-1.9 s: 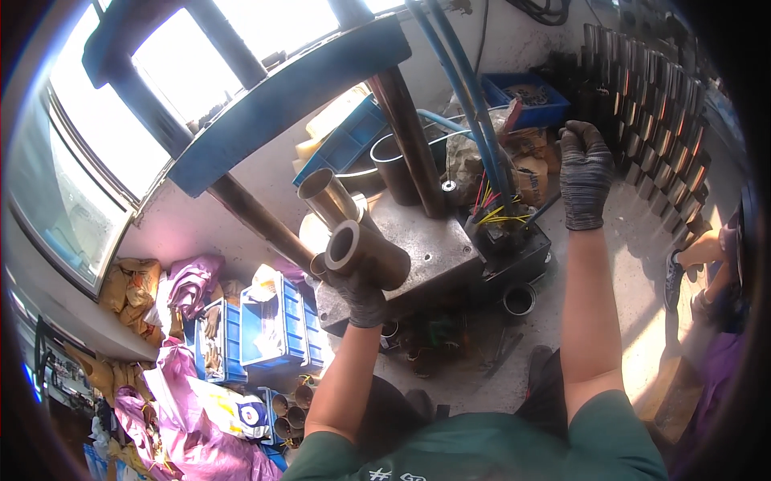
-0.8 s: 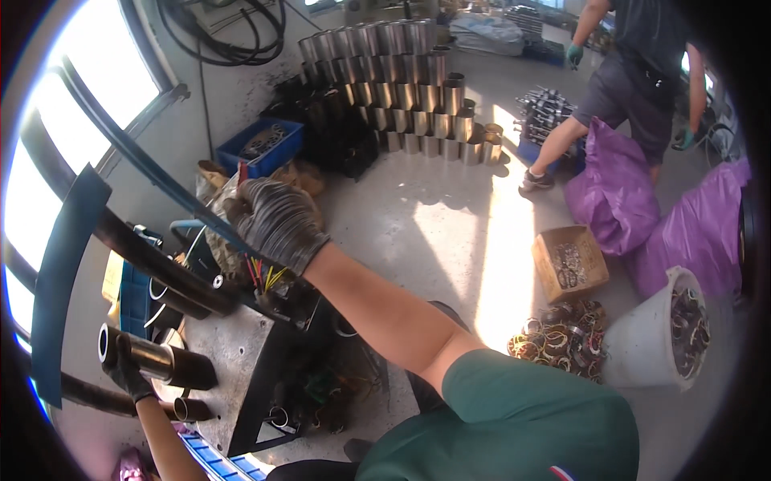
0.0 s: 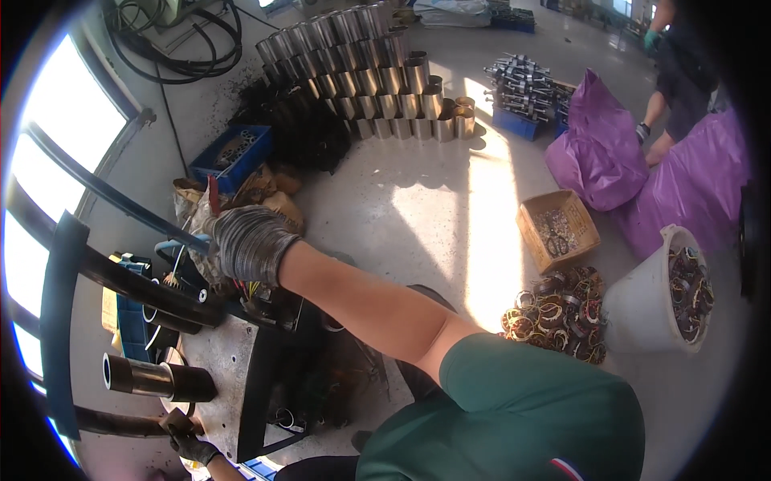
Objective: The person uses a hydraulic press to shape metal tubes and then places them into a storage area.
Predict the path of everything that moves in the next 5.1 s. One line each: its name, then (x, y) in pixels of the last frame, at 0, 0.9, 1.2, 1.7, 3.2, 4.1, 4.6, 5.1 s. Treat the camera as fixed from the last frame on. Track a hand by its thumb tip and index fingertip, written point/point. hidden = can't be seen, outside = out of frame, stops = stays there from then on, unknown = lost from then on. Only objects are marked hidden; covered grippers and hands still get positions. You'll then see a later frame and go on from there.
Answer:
short thin-walled spacer tube: (179, 423) (98, 360) (94, 359) (95, 361) (108, 369) (118, 370) (122, 366) (167, 392)
blue press lever with ball knob: hidden (282, 282) (311, 269) (324, 272) (319, 289) (315, 291) (263, 277) (252, 238)
left hand: (166, 419)/(168, 416) (112, 352)/(106, 364) (107, 346)/(104, 355) (108, 349)/(106, 357) (121, 354)/(114, 368) (131, 359)/(119, 369) (129, 355)/(115, 359) (164, 392)/(141, 392)
right hand: (222, 248)/(228, 240) (271, 279)/(265, 268) (356, 287)/(352, 280) (370, 303)/(376, 290) (356, 331)/(373, 317) (355, 336)/(368, 323) (215, 258)/(213, 245) (173, 229)/(177, 188)

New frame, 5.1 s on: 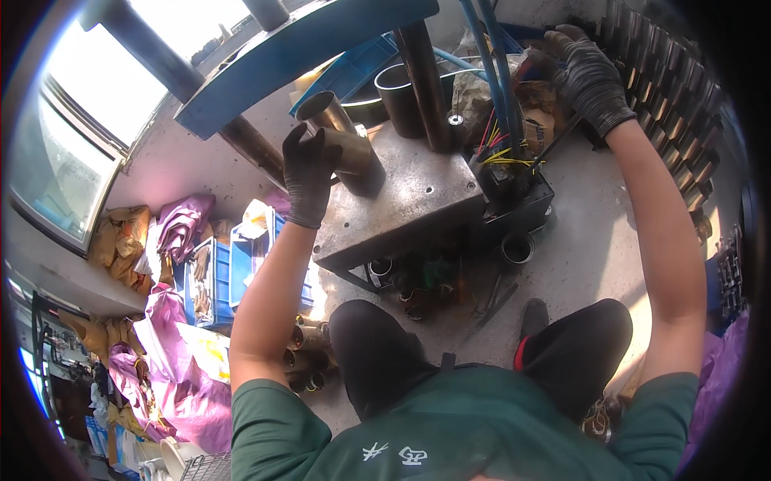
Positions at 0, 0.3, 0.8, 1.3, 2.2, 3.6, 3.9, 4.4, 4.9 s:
plain shiny metal tube: (326, 117) (326, 117) (325, 123) (322, 148) (397, 206) (600, 334) (596, 365) (658, 323) (658, 323)
short thin-walled spacer tube: (346, 153) (321, 206) stops
blue press lever with ball knob: (561, 135) (562, 137) (565, 174) (549, 196) (568, 205) stops
left hand: (338, 150)/(308, 129) (332, 201)/(310, 186) (349, 123)/(316, 111) (325, 145)/(330, 125) (393, 206)/(410, 185) (458, 288)/(465, 267) (438, 288)/(442, 272) (299, 257)/(293, 241) (301, 402)/(289, 398)
right hand: (529, 55)/(550, 34) (532, 57)/(551, 61) (592, 137)/(592, 130) (570, 223)/(571, 199) (484, 222)/(480, 213) (593, 337)/(592, 338) (589, 364)/(587, 362) (615, 339)/(616, 335) (601, 288)/(598, 284)

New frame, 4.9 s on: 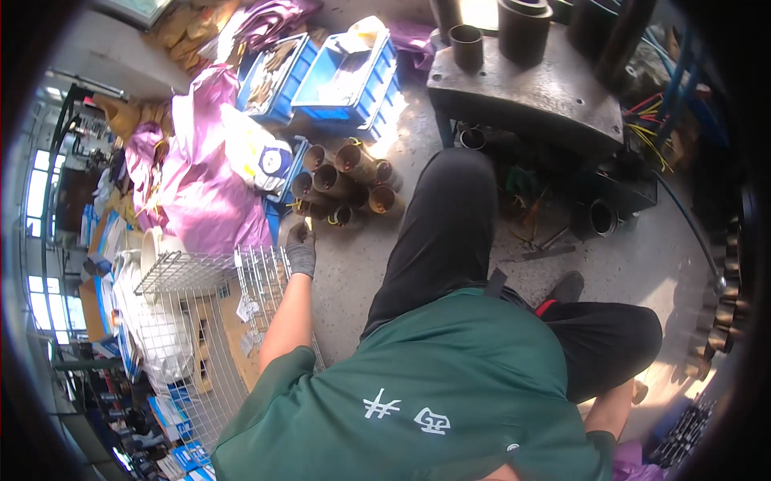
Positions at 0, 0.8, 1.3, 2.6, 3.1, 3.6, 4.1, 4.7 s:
wide dark steel die cylinder: (524, 32) (524, 32) (524, 32) (524, 32) (524, 32) (524, 32) (534, 30) (572, 69)
labelled metal tube with wires: (345, 216) (344, 219) (354, 238) (561, 107) (590, 135) (503, 61) (460, 37) (471, 48)
left hand: (313, 231)/(303, 222) (358, 230)/(348, 226) (356, 239)/(351, 243) (519, 94)/(535, 98) (581, 143)/(568, 122) (514, 85)/(501, 71) (494, 50)/(469, 20) (543, 84)/(522, 52)
right hand: (625, 318)/(625, 311) (629, 254)/(626, 250) (626, 250)/(622, 242) (624, 148)/(584, 147) (633, 144)/(586, 135) (572, 91)/(579, 59) (524, 14)/outside (582, 89)/(610, 58)

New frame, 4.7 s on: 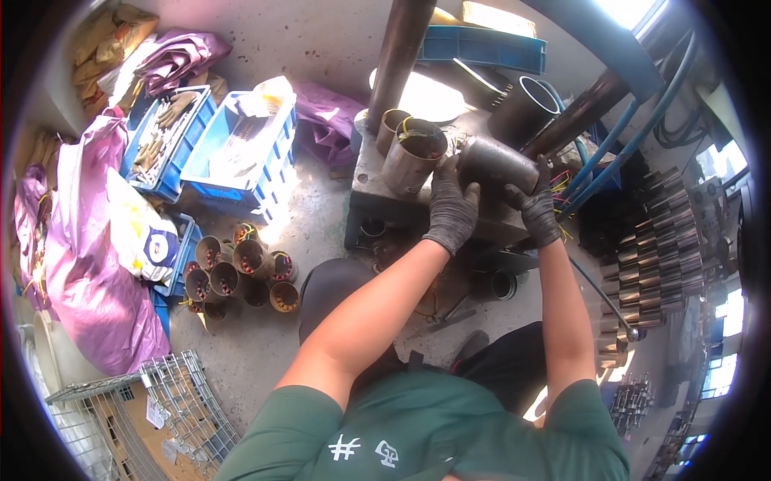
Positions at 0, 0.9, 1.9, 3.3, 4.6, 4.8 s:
thick-walled steel pusher sleeve: hidden hidden (504, 201) (529, 187) stops
wide dark steel die cylinder: (498, 167) (499, 207) (483, 169) (478, 123) stops
wound motor stator: (457, 147) (459, 183) (446, 191) (455, 198) (584, 366) (568, 415)
left hand: (471, 188)/(457, 155) (469, 189)/(459, 163) (459, 214)/(472, 202) (489, 146)/(486, 126) (457, 288)/(474, 280) (461, 284)/(479, 277)
right hand: (506, 189)/(536, 155) (524, 214)/(535, 188) (525, 189)/(513, 183) (536, 200)/(541, 177) (577, 363)/(583, 362) (565, 411)/(566, 411)

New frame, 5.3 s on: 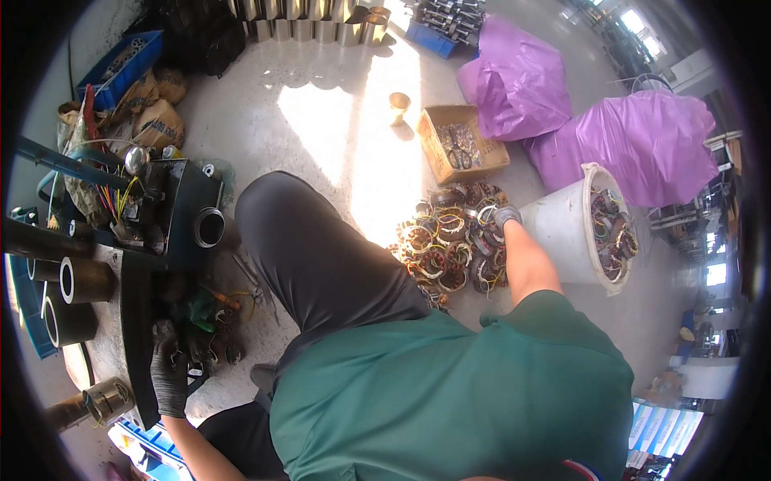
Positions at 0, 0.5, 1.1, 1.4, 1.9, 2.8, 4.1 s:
blue press lever with ball knob: (130, 183) (130, 183) (130, 183) (130, 183) (130, 183) (130, 183) (149, 175)
labelled metal tube with wires: (110, 400) (110, 400) (106, 396) (107, 378) (81, 340) (40, 316) (38, 340)
left hand: (182, 356)/(173, 335) (135, 370)/(116, 362) (103, 393)/(98, 400) (99, 386)/(100, 386) (94, 348)/(84, 346) (99, 312)/(91, 312) (117, 324)/(103, 321)
right hand: (491, 206)/(497, 208) (460, 179)/(463, 178) (190, 267)/(182, 264) (175, 342)/(148, 332) (58, 321)/(72, 318) unknown

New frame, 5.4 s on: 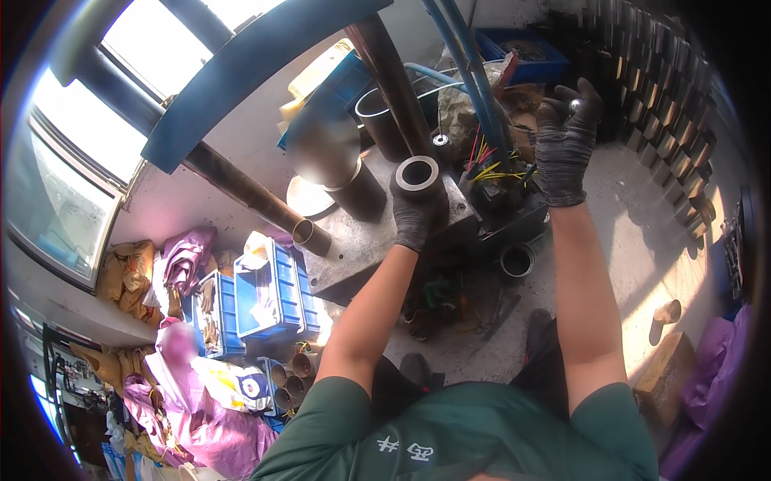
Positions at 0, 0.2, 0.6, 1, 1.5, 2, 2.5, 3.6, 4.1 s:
thick-walled steel pusher sleeve: (419, 186) (414, 213) (338, 184) (283, 114) (289, 117) stops
short thin-walled spacer tube: (312, 237) (312, 237) (312, 237) (312, 237) (312, 237) (287, 222) (293, 224) (253, 87) (239, 81)
blue press lever with ball knob: (535, 166) (541, 170) (542, 178) (541, 184) (543, 180) (545, 179) (542, 170) (528, 180) (537, 228)
left hand: (436, 181)/(424, 171) (424, 209)/(411, 195) (338, 189)/(304, 164) (285, 100)/(279, 102) (304, 107)/(276, 106) (305, 194)/(271, 203) (304, 212)/(294, 211) (273, 86)/(252, 102) (270, 89)/(252, 93)
right hand: (540, 104)/(570, 78) (565, 92)/(571, 82) (567, 99)/(562, 92) (571, 82)/(565, 78) (559, 95)/(563, 83) (565, 96)/(565, 86) (553, 69)/(567, 50) (557, 199)/(556, 182) (556, 307)/(558, 307)

